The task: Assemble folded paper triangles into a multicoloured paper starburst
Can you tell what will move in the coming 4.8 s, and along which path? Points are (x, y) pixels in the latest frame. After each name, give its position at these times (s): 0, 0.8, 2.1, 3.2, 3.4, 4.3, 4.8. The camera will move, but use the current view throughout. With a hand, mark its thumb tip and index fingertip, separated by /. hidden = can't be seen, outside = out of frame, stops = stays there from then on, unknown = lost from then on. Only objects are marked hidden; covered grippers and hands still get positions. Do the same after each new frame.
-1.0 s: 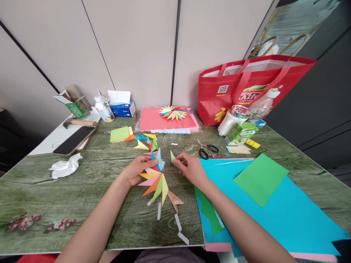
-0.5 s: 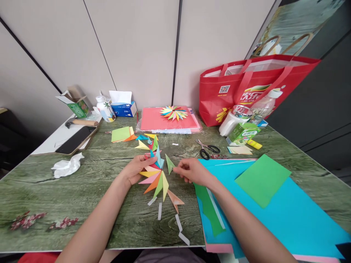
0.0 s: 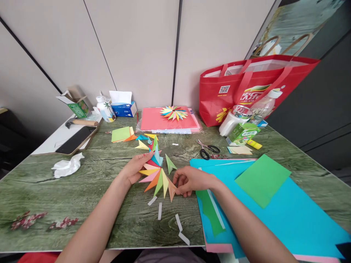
partly assembled multicoloured paper starburst: (156, 172) (156, 174) (138, 179) (138, 175) (136, 176) (136, 175) (137, 179)
peach folded paper triangle: (172, 190) (181, 152) stops
pink folded paper triangle: hidden hidden (153, 155) (169, 159) stops
orange folded paper triangle: (131, 138) (131, 138) (131, 138) (131, 138) (131, 138) (141, 145) (160, 144)
left hand: (156, 153)/(156, 160) (157, 155)/(156, 162) (138, 160)/(139, 167) (129, 159)/(133, 163) (128, 158)/(132, 162) (130, 159)/(131, 164) (129, 160)/(134, 163)
right hand: (176, 195)/(175, 188) (184, 154)/(185, 151) (159, 155)/(153, 154) (164, 144)/(161, 138) (165, 145)/(162, 140) (142, 150)/(139, 146) (163, 145)/(159, 138)

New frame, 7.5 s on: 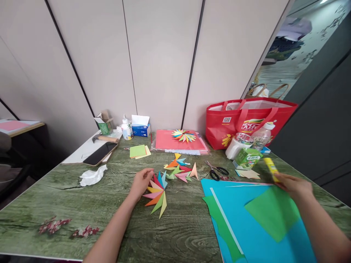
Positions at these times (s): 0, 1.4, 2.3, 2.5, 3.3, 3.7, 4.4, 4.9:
partly assembled multicoloured paper starburst: (158, 193) (162, 190) (162, 190) (162, 191) (168, 194) (175, 191) stops
yellow glue stick: (273, 170) (182, 180) (191, 176) (193, 172) (184, 181) (188, 177) stops
yellow glue stick cap: (268, 161) (155, 158) (152, 162) stops
left hand: (154, 172)/(155, 171) (157, 159)/(156, 156) (152, 164)/(153, 162) (161, 172)/(158, 176) (165, 173)/(164, 168) (172, 178)/(173, 177) (175, 182)/(172, 181) (175, 182)/(173, 180)
right hand: (277, 171)/(285, 173) (179, 183)/(176, 177) (195, 168)/(184, 177) (196, 166)/(187, 173) (176, 187)/(176, 181) (178, 186)/(181, 179) (180, 181)/(182, 177) (191, 172)/(185, 176)

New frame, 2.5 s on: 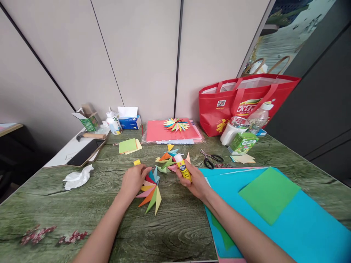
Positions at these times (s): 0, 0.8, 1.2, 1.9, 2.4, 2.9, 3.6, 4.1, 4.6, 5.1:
partly assembled multicoloured paper starburst: (151, 190) (155, 195) (162, 190) (162, 189) (162, 189) (162, 189) (155, 189) (154, 195) stops
yellow glue stick: (183, 167) (173, 177) (178, 172) (178, 171) (180, 172) (180, 173) (176, 177) (166, 179) (158, 176) (160, 176)
left hand: (150, 168)/(148, 172) (153, 171)/(153, 164) (160, 176)/(162, 173) (164, 179)/(161, 177) (164, 179)/(162, 177) (164, 179)/(162, 176) (160, 176)/(156, 169) (165, 179)/(170, 169) (155, 172)/(160, 163) (157, 173)/(161, 168)
right hand: (186, 160)/(177, 168) (166, 184)/(166, 176) (167, 182)/(172, 174) (169, 177)/(172, 172) (180, 167)/(175, 172) (179, 167)/(176, 175) (174, 172)/(173, 176) (172, 183)/(163, 171) (170, 184)/(161, 193) (167, 185)/(164, 195)

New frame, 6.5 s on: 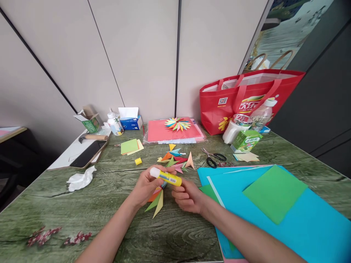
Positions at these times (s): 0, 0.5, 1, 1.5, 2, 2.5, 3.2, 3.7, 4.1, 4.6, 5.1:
partly assembled multicoloured paper starburst: (157, 197) (157, 197) (157, 197) (157, 197) (157, 197) (162, 197) (167, 190) (166, 194) (162, 193) (159, 183) (157, 182)
yellow glue stick: (166, 177) (162, 175) (163, 172) (163, 173) (173, 165) (175, 169) (181, 172) (178, 175) (176, 180) (179, 169) (179, 170)
left hand: (164, 180)/(165, 171) (162, 174)/(156, 161) (161, 173)/(159, 159) (160, 173)/(159, 156) (150, 165)/(147, 162) (162, 182)/(155, 166) (165, 179)/(167, 171) (170, 187)/(164, 189) (168, 190)/(153, 191) (164, 177)/(159, 178) (162, 174)/(156, 177)
right hand: (173, 172)/(178, 192) (170, 181)/(170, 188) (171, 183)/(169, 182) (177, 170)/(169, 191) (175, 178)/(172, 172) (172, 177)/(172, 172) (174, 177)/(179, 173) (171, 179)/(176, 173) (169, 187)/(174, 179) (175, 176)/(177, 168) (177, 172)/(178, 169)

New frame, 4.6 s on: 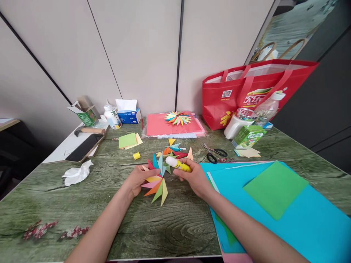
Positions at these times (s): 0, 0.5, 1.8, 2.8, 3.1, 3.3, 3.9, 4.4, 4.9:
partly assembled multicoloured paper starburst: (157, 180) (155, 178) (155, 178) (158, 179) (157, 178) (158, 178) (162, 180) (161, 175) (166, 172)
yellow glue stick: (179, 164) (178, 166) (179, 169) (177, 175) (176, 177) (176, 177) (180, 171) (187, 160) (194, 164)
left hand: (163, 172)/(157, 174) (161, 170)/(154, 173) (161, 169)/(155, 173) (163, 169)/(161, 172) (163, 169)/(159, 171) (163, 169)/(159, 171) (165, 171)/(160, 175) (162, 168)/(159, 171) (166, 180)/(168, 173)
right hand: (174, 172)/(176, 164) (176, 168)/(177, 164) (174, 173)/(181, 166) (175, 178)/(175, 175) (177, 180)/(173, 178) (176, 181)/(173, 177) (176, 174)/(177, 169) (189, 156)/(192, 153) (194, 150)/(183, 162)

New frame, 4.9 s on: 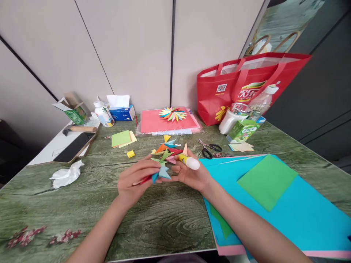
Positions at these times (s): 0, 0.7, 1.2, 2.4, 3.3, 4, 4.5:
partly assembled multicoloured paper starburst: (158, 172) (166, 170) (165, 167) (156, 164) stops
yellow glue stick: (189, 161) (187, 155) (182, 157) (177, 164) (175, 172) (173, 177) (174, 174)
left hand: (160, 179)/(161, 172) (163, 171)/(157, 155) (166, 177)/(166, 169) (157, 167)/(157, 163) (156, 167)/(157, 164) (158, 169)/(159, 167) (159, 170)/(159, 167)
right hand: (188, 147)/(177, 159) (189, 146)/(183, 153) (185, 148)/(180, 153) (174, 167)/(182, 155) (172, 180)/(174, 167) (170, 183)/(169, 176) (170, 181)/(176, 171)

